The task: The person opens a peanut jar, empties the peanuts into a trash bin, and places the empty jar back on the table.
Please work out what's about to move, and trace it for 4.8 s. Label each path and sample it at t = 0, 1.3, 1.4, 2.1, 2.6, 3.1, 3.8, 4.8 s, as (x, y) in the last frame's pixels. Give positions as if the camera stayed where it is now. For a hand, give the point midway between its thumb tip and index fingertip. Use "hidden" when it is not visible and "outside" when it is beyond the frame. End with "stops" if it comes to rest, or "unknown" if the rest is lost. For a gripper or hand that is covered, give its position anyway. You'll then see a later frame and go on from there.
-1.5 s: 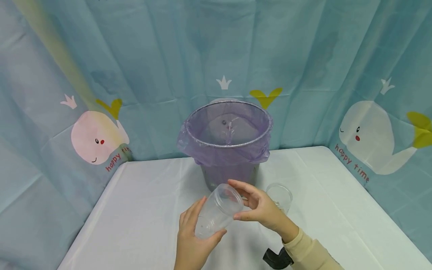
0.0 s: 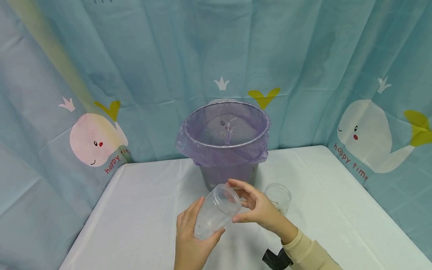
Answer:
right hand: (226, 199) (226, 200) (226, 200) (224, 199) (221, 199) (223, 198) (222, 198) (215, 205)

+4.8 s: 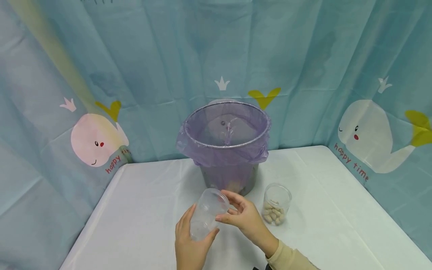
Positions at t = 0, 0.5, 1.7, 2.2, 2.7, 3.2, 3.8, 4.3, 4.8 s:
empty clear plastic jar with lid: (209, 214) (204, 214) (201, 216) (201, 217) (201, 219) stops
left hand: (202, 219) (199, 219) (195, 222) (197, 223) (197, 224) stops
right hand: (215, 205) (211, 206) (203, 210) (203, 211) (202, 213) (201, 215) stops

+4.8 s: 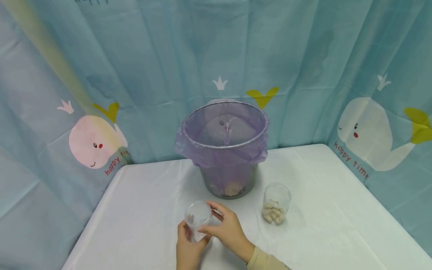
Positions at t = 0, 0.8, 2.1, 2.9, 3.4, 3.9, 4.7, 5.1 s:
left hand: (197, 228) (196, 227) (190, 227) (191, 244) (205, 251) (217, 248) (238, 231) (249, 224)
right hand: (198, 217) (198, 216) (197, 215) (218, 213) (231, 216) (245, 224) (265, 229) (277, 225)

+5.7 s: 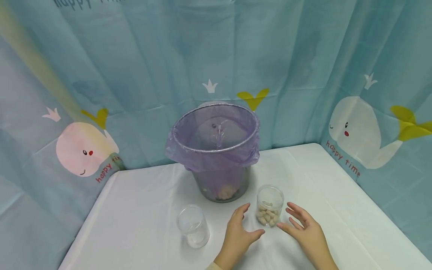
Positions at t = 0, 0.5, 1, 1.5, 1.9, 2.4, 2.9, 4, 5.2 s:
clear lidded jar of peanuts: (269, 206) (269, 206) (269, 205) (269, 205) (269, 205) (268, 205) (264, 206) (251, 208) (244, 208)
left hand: (253, 219) (259, 213) (262, 212) (265, 209) (265, 209) (265, 212) (260, 215) (244, 214) (234, 214)
right hand: (280, 213) (278, 204) (275, 199) (274, 197) (271, 198) (269, 198) (265, 199) (258, 199) (252, 201)

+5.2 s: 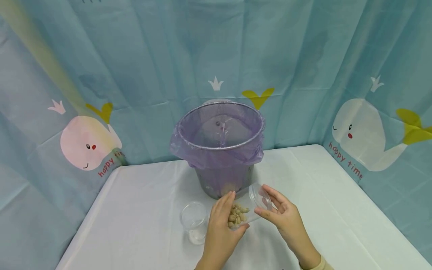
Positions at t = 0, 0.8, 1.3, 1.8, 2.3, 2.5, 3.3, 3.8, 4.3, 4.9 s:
clear lidded jar of peanuts: (248, 206) (249, 208) (249, 208) (248, 209) (247, 210) (247, 210) (251, 209) (252, 211) (256, 215) (246, 207)
left hand: (238, 211) (240, 214) (240, 214) (239, 215) (239, 215) (240, 216) (241, 214) (245, 217) (249, 221) (237, 213)

